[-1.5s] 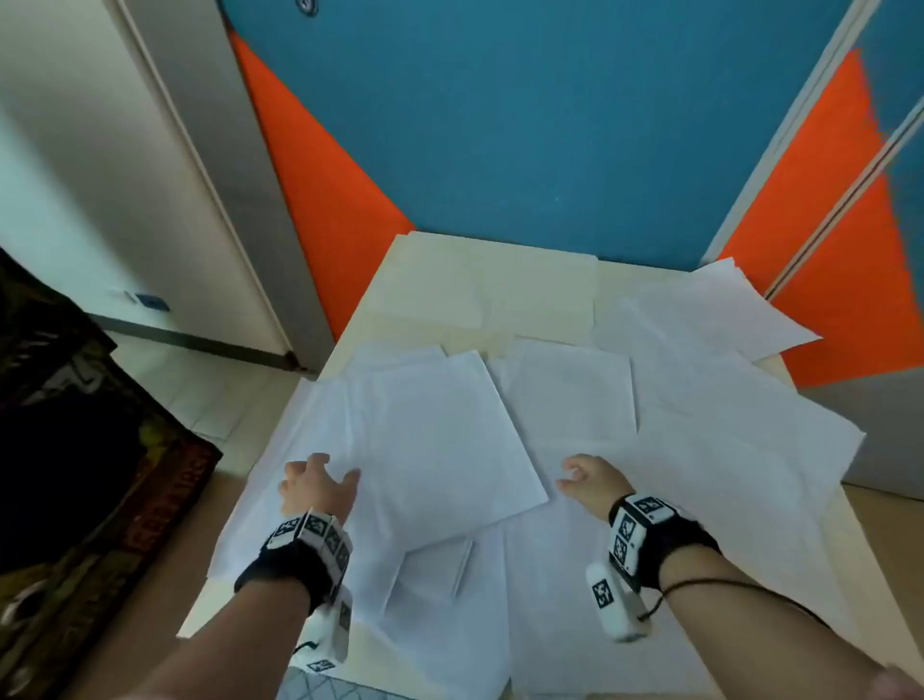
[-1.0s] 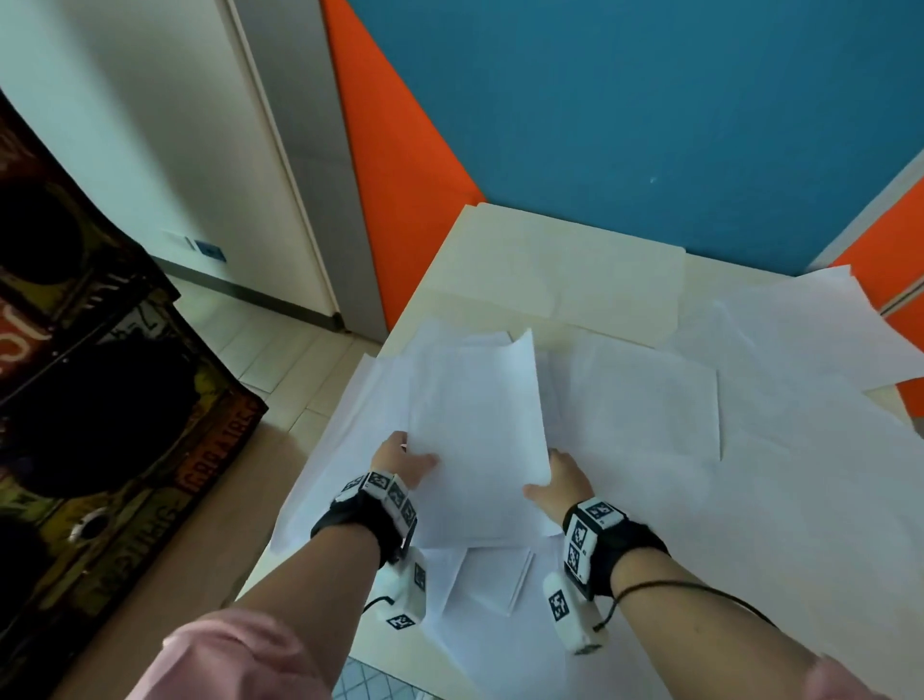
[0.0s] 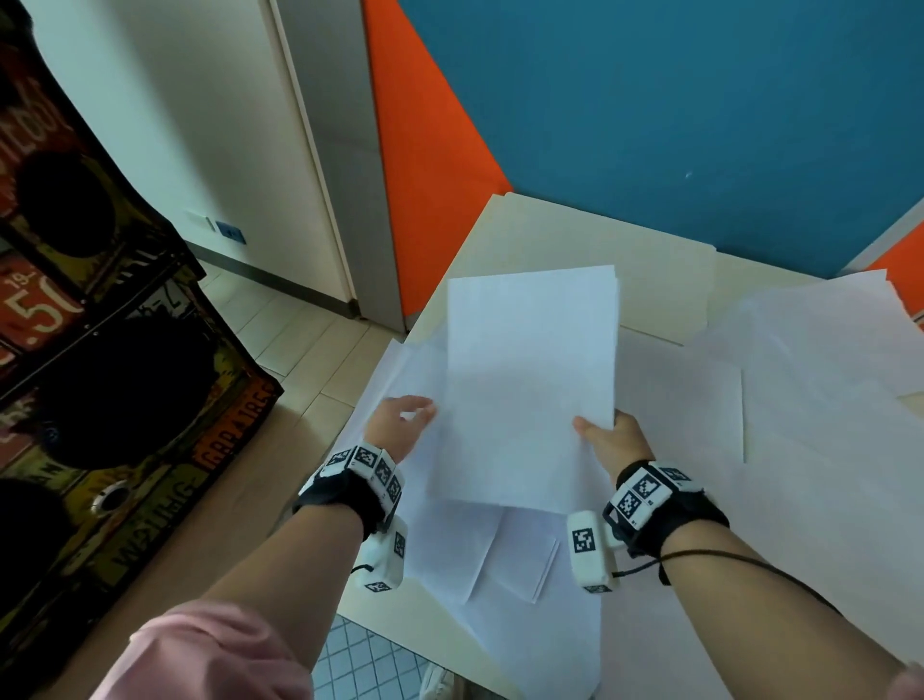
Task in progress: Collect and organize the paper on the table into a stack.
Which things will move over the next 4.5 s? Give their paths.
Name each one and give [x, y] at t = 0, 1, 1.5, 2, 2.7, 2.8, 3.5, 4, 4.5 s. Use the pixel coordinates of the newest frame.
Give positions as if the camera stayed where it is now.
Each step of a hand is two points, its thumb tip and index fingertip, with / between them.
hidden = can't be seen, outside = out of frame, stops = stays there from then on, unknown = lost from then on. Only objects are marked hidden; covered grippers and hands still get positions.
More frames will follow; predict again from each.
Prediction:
stack of white paper sheets: [527, 390] [529, 412] [627, 449] [634, 497] [633, 502] [644, 490] [602, 345] [577, 416] [564, 420]
left hand: [434, 410]/[424, 400] [395, 374]/[395, 375] [448, 404]/[412, 413] [468, 402]/[454, 406] [383, 274]/[388, 291] [379, 266]/[383, 288] [472, 322]/[458, 337] [529, 389]/[519, 381] [511, 393]/[493, 394]
right hand: [578, 418]/[578, 412] [585, 455]/[585, 452] [660, 485]/[666, 472] [672, 529]/[682, 517] [671, 535]/[682, 531] [678, 528]/[685, 523] [676, 382]/[679, 366] [635, 430]/[634, 418] [641, 445]/[648, 437]

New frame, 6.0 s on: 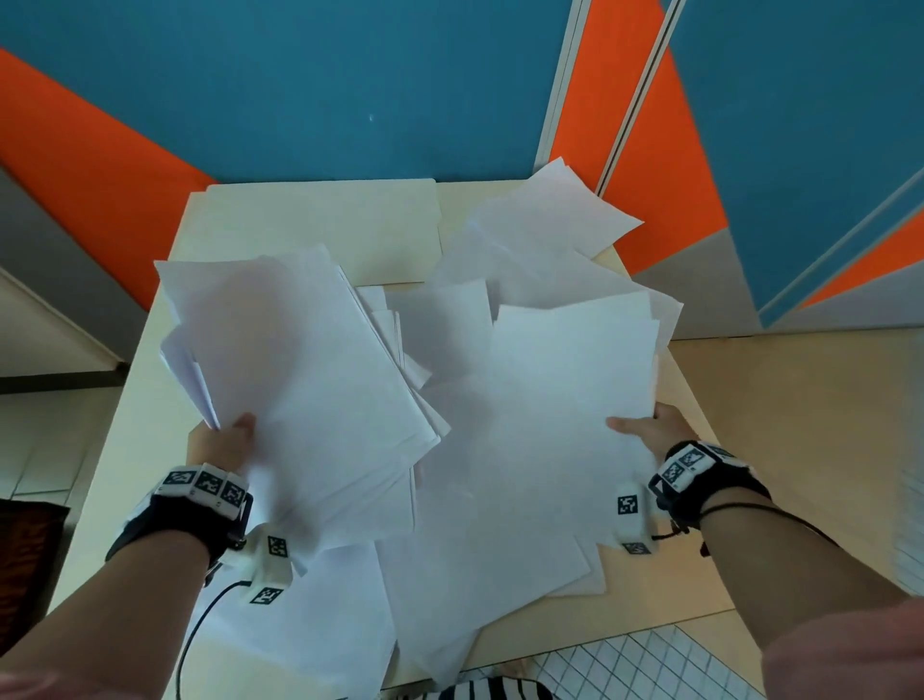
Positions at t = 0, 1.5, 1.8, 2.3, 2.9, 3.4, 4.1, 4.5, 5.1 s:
stack of white paper sheets: [300, 393] [337, 404] [336, 432] [270, 426] [269, 426] [297, 421] [308, 407] [377, 387] [337, 410]
left hand: [248, 423]/[246, 444] [244, 403]/[264, 423] [286, 450]/[274, 448] [218, 457]/[201, 461] [217, 460]/[197, 467] [242, 449]/[218, 453] [260, 421]/[235, 424] [268, 428]/[256, 426] [195, 370]/[263, 407]
right hand: [606, 425]/[613, 418] [423, 396]/[428, 363] [404, 386]/[411, 386] [494, 482]/[569, 426] [566, 404]/[573, 377] [616, 283]/[609, 267] [591, 203]/[588, 173] [502, 305]/[510, 284] [412, 396]/[430, 375]

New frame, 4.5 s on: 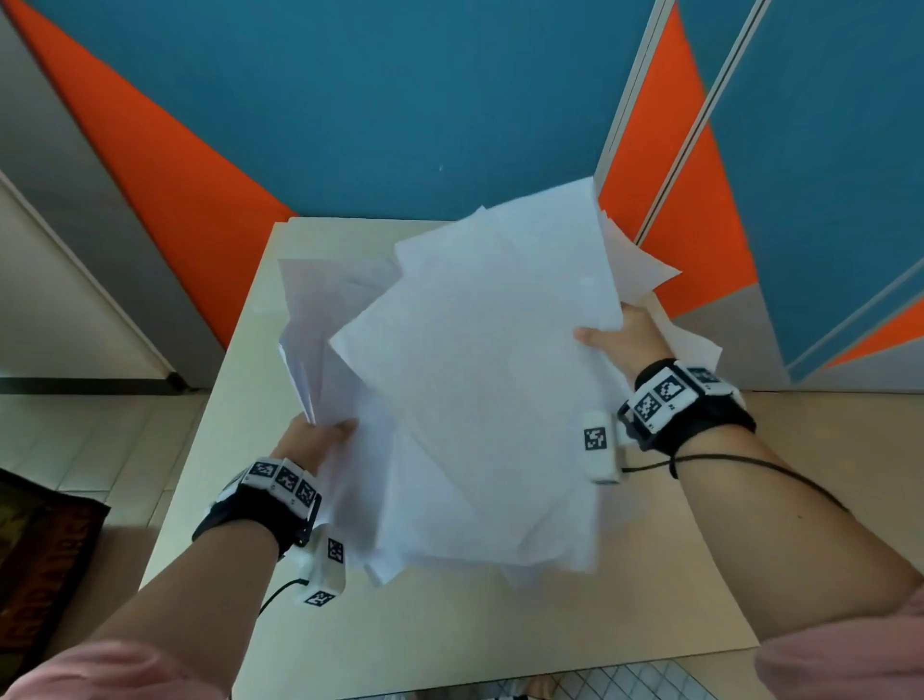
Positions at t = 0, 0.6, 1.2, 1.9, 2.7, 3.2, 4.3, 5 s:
stack of white paper sheets: [455, 397] [418, 415] [391, 429] [318, 416] [299, 433] [298, 437] [412, 421] [451, 413]
left hand: [354, 427]/[339, 427] [312, 366]/[349, 409] [340, 445]/[337, 446] [278, 447]/[272, 458] [261, 461]/[244, 477] [244, 467]/[226, 478] [386, 429]/[369, 422] [398, 406]/[384, 405]
right hand: [576, 331]/[580, 313] [488, 406]/[498, 392] [450, 417]/[452, 396] [514, 349]/[534, 321] [509, 383]/[517, 369] [537, 275]/[536, 266] [464, 396]/[450, 383] [631, 398]/[645, 397]

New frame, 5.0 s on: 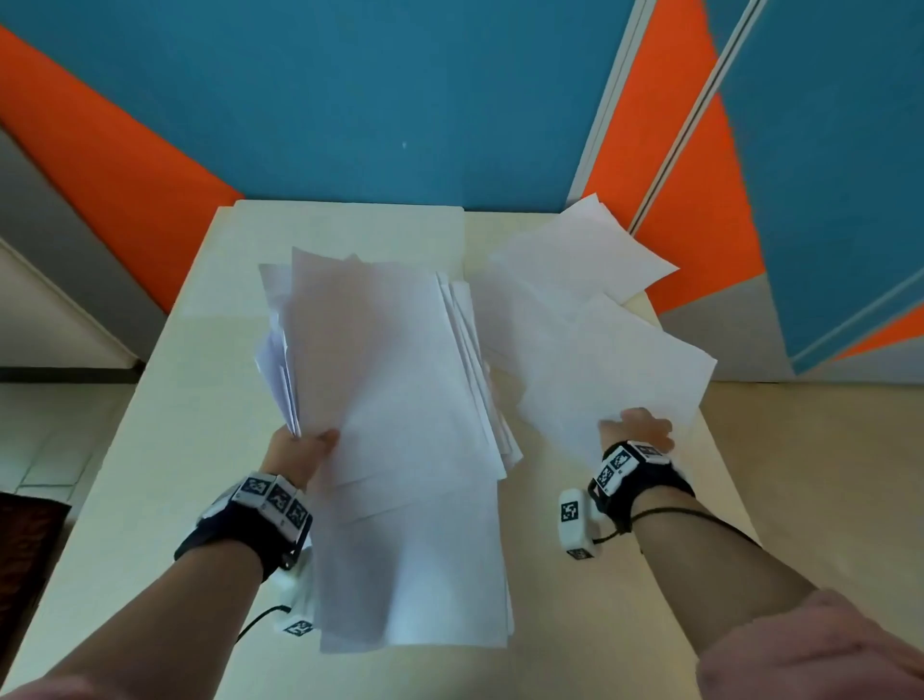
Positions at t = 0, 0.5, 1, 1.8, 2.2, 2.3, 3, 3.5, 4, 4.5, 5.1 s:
stack of white paper sheets: [397, 440] [403, 435] [389, 435] [410, 422] [420, 410] [417, 404] [383, 393] [383, 389] stops
left hand: [332, 437]/[320, 431] [346, 428]/[334, 425] [333, 427]/[316, 424] [343, 416]/[331, 419] [368, 398]/[360, 402] [365, 405]/[357, 398] [335, 387]/[333, 383] [335, 383]/[332, 376] [331, 385]/[328, 378] [338, 378]/[329, 374] [339, 376]/[328, 366]

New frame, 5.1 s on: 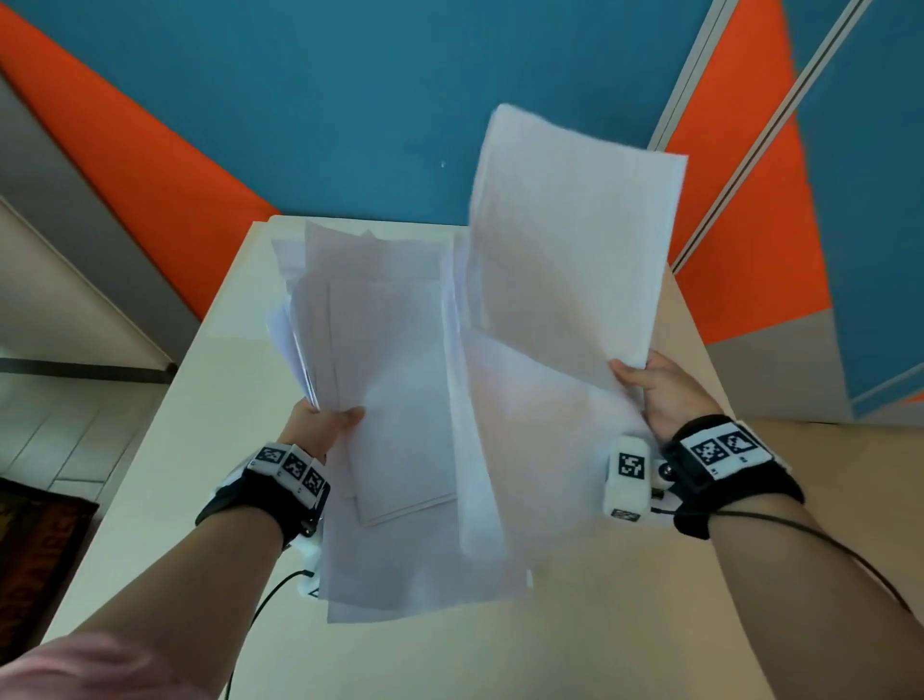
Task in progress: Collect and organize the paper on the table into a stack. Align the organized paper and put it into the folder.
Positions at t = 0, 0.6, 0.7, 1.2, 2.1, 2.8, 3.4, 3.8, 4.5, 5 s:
stack of white paper sheets: [404, 426] [429, 439] [426, 437] [401, 445] [404, 457] [401, 292] [394, 334] [399, 336] [404, 364] [403, 354]
left hand: [363, 415]/[353, 401] [364, 394]/[356, 415] [370, 430]/[362, 426] [345, 441]/[332, 435] [337, 456]/[326, 450] [336, 376]/[321, 371] [325, 389]/[305, 338] [306, 405]/[319, 340] [325, 410]/[337, 342] [336, 414]/[341, 351]
right hand: [607, 364]/[596, 345] [511, 437]/[508, 383] [501, 433]/[500, 382] [615, 430]/[675, 418] [540, 422]/[538, 411] [478, 373]/[485, 349] [467, 395]/[493, 355] [474, 396]/[499, 348] [475, 422]/[483, 376] [466, 425]/[495, 370]

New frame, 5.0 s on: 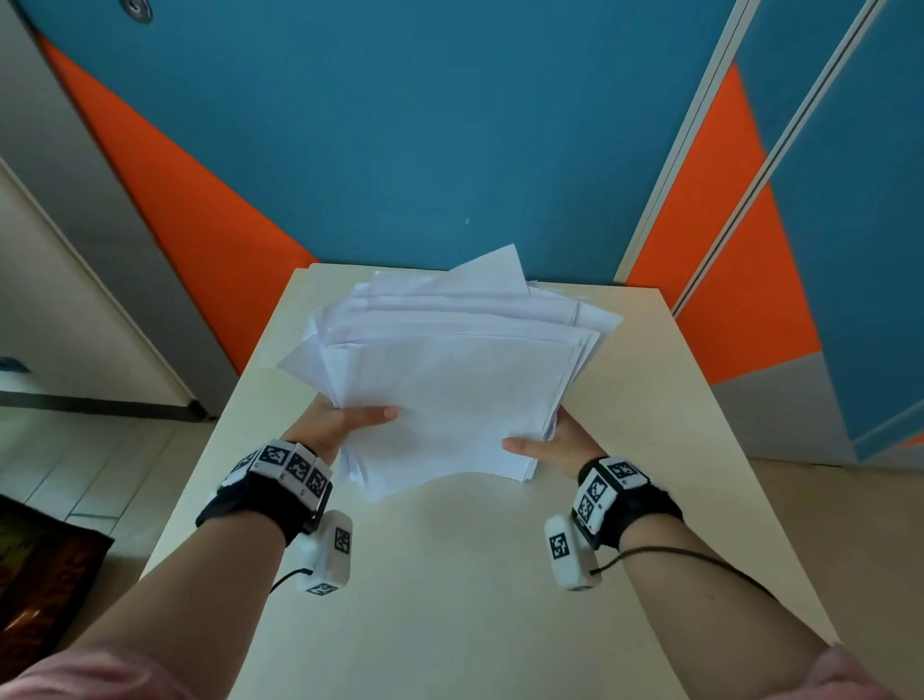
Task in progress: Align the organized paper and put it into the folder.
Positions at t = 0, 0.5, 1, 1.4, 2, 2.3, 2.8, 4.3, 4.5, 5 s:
stack of white paper sheets: [448, 378] [447, 380] [460, 357] [461, 361] [471, 407] [470, 407] [474, 393] [488, 421] stops
left hand: [402, 423]/[395, 375] [394, 412]/[392, 371] [413, 375]/[400, 332] [404, 379]/[394, 335] [420, 415]/[409, 375] [407, 402]/[406, 383] [402, 397]/[406, 386] [369, 324]/[380, 343] [369, 324]/[378, 337] [430, 422]/[426, 389]
right hand: [500, 443]/[522, 396] [540, 428]/[553, 370] [514, 377]/[529, 353] [523, 359]/[538, 332] [531, 429]/[543, 385] [569, 447]/[549, 413] [559, 466]/[557, 458] [610, 348]/[619, 340] [586, 345]/[617, 319] [542, 414]/[551, 388]

